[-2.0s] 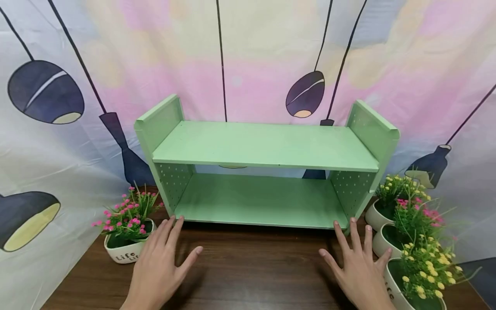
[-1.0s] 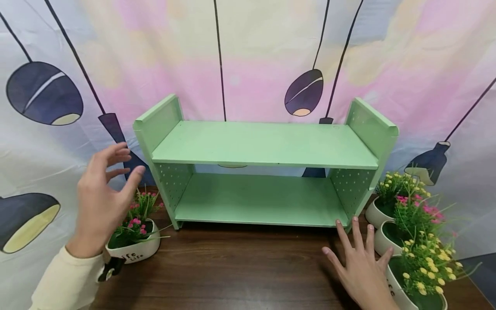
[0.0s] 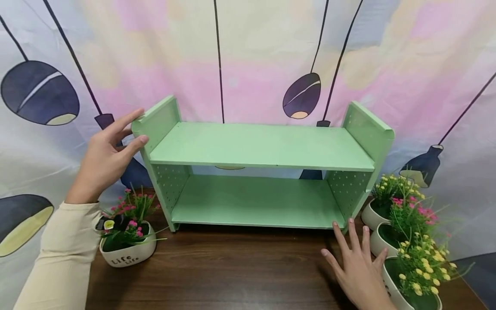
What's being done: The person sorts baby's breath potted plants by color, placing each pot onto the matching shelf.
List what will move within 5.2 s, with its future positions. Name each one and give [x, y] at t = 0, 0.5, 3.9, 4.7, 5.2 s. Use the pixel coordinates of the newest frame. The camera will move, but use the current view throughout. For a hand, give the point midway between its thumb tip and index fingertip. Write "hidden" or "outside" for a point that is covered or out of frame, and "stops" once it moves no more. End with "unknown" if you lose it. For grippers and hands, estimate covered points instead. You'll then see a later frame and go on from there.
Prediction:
yellow baby's breath in white pot: [414, 278] [414, 278] hidden [345, 254] [330, 248]

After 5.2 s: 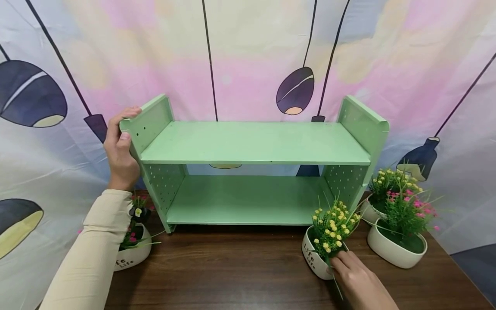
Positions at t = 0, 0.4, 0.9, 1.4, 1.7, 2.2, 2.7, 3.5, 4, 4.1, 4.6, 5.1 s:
yellow baby's breath in white pot: [327, 245] [316, 246] [318, 241] [318, 241] [318, 240] [317, 240] [316, 236] [308, 208] [302, 198] stops
right hand: [324, 271] [322, 265] [328, 264] [309, 266] [315, 261] [318, 264] [317, 259] [310, 229] [304, 213] [304, 213] [302, 211] [301, 210]

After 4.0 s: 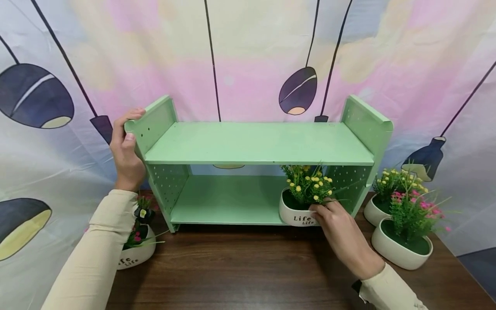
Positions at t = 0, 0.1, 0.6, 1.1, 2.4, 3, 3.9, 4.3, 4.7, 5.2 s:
pink baby's breath in white pot: [405, 233] [405, 233] [405, 233] [405, 233] [405, 233] [403, 233] [390, 249] [372, 249] [350, 252] [328, 255]
right hand: [307, 214] [307, 213] [305, 211] [304, 210] [394, 251] [409, 265] [392, 273] [372, 279] [351, 285] [324, 282]

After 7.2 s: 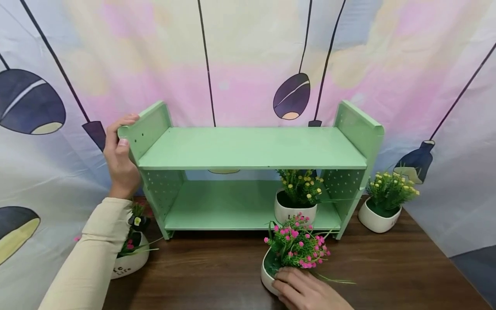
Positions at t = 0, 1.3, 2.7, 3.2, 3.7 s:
pink baby's breath in white pot: [291, 261] [277, 247] [271, 251] [281, 244] [299, 220]
right hand: [268, 297] [272, 269] [273, 272] [286, 269] [304, 249]

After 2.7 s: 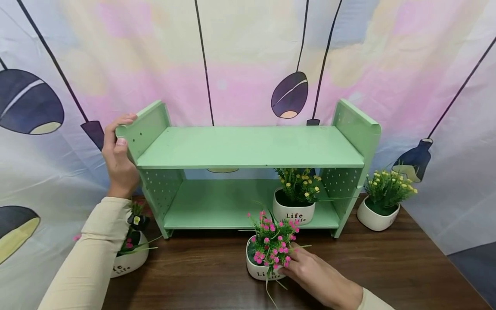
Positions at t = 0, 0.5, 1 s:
pink baby's breath in white pot: [270, 250] [278, 242] [296, 218]
right hand: [272, 270] [283, 267] [301, 247]

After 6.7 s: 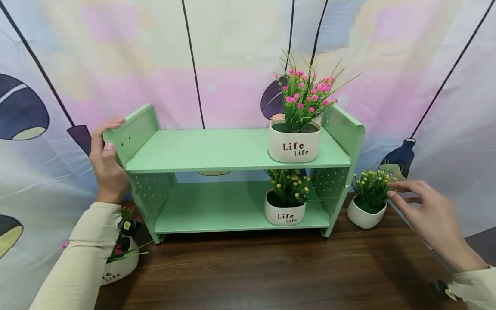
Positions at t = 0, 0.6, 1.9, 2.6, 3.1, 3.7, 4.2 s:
yellow baby's breath in white pot: [370, 201] [370, 201] [365, 210] [362, 230] [355, 239] [343, 245] [330, 248]
right hand: [385, 191] [379, 212] [365, 231] [362, 254] [359, 270] [340, 276] [328, 277]

